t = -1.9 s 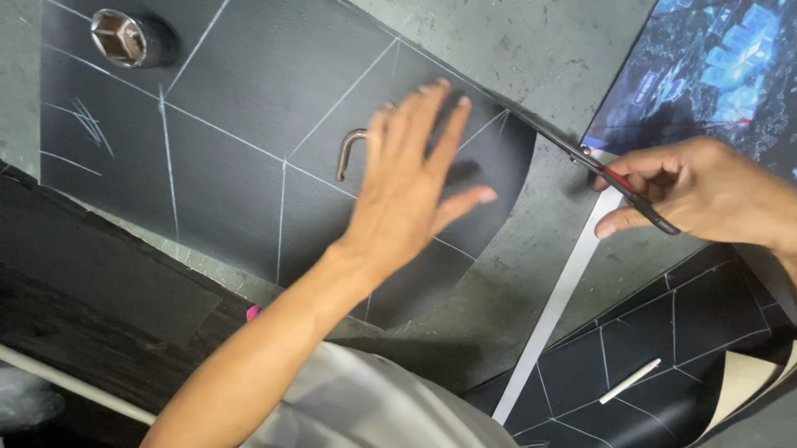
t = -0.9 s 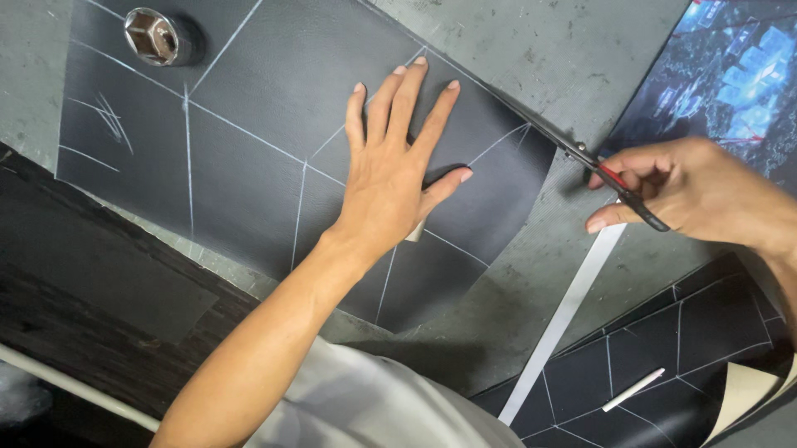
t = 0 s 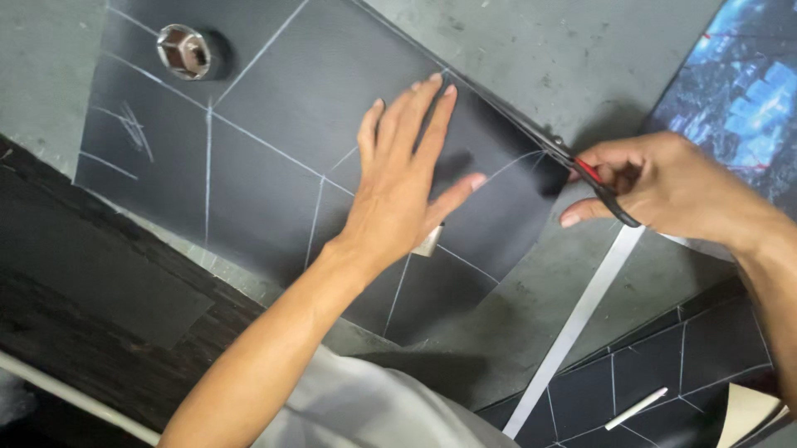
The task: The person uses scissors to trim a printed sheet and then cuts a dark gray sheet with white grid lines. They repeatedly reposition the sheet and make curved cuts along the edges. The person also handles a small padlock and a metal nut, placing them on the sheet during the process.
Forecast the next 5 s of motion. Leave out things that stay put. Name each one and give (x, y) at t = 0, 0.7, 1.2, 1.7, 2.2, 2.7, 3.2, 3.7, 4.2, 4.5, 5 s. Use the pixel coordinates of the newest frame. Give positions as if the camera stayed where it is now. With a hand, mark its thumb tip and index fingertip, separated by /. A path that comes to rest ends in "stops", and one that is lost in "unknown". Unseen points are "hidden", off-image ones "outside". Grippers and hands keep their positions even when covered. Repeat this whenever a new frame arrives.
scissors with red and black handles: (563, 152) (543, 138) (525, 123) (520, 121) (508, 112) (493, 109) (488, 106) (471, 87) (444, 69) (414, 41) (389, 21)
left hand: (475, 178)/(447, 89) (421, 128)/(417, 71) (415, 128)/(397, 58) (414, 126)/(392, 53) (361, 95)/(340, 23) (292, 74)/outside (294, 74)/outside (293, 72)/outside (294, 75)/outside (289, 71)/outside (263, 27)/outside
right hand: (563, 221)/(577, 190) (545, 206)/(562, 178) (521, 193)/(545, 169) (521, 189)/(542, 165) (503, 181)/(527, 153) (489, 179)/(512, 143) (486, 173)/(506, 143) (468, 157)/(486, 125) (440, 138)/(462, 109) (416, 123)/(439, 89) (392, 108)/(415, 75)

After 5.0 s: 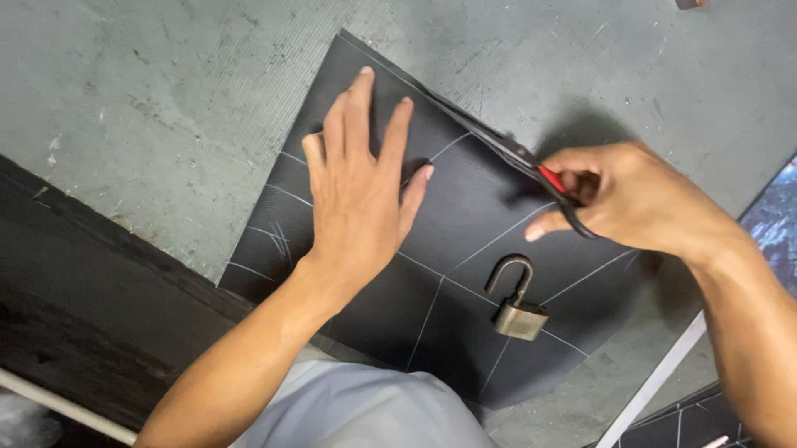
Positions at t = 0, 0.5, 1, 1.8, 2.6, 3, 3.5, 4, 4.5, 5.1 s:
scissors with red and black handles: (523, 157) (510, 146) (498, 140) (474, 126) (475, 124) (467, 117) (670, 260) outside (629, 442) (649, 400)
thin trimmed sheet strip: hidden hidden hidden hidden hidden hidden (429, 32) (656, 240) (485, 429) hidden
left hand: (423, 173)/(401, 103) (415, 169)/(377, 88) (416, 168)/(361, 76) (416, 166)/(346, 70) (417, 166)/(344, 69) (418, 167)/(345, 69) (494, 157)/(480, 70) (642, 333)/(670, 288) outside/(457, 437) (206, 339)/(166, 317)
right hand: (531, 237)/(542, 199) (517, 225)/(527, 185) (498, 214)/(509, 175) (474, 204)/(493, 172) (474, 198)/(489, 166) (466, 191)/(478, 157) (619, 336)/(644, 305) outside outside (615, 441)/(667, 434)

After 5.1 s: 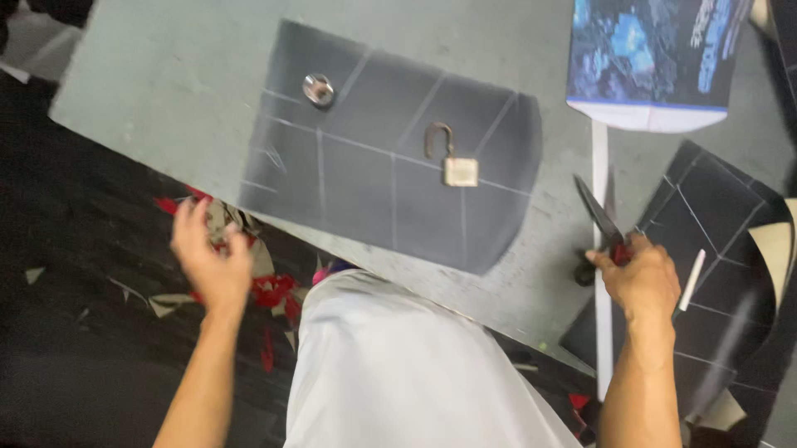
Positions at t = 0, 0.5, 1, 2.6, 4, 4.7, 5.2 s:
dark gray layered sheet with white grid lines: (390, 152) (390, 152) (390, 152) (309, 41) (302, 63) (268, 33) (270, 32)
open silver padlock: (460, 171) (457, 177) (550, 309) stops
chrome hex socket nut: (319, 90) (325, 91) (549, 251) stops
white marking pencil: (691, 280) (691, 280) (691, 280) (605, 250) (322, 205) (416, 207) (375, 127)
left hand: (232, 232)/(203, 206) (344, 104)/(337, 65) (553, 271)/(572, 235) outside (104, 22)/(147, 30) (186, 35)/(149, 1) (226, 64)/(190, 18)
right hand: (583, 254)/(621, 234) (444, 177)/(463, 156) (585, 308)/(600, 302) (609, 246)/(621, 239) (322, 197)/(325, 170) (408, 180)/(407, 176) (352, 113)/(384, 103)

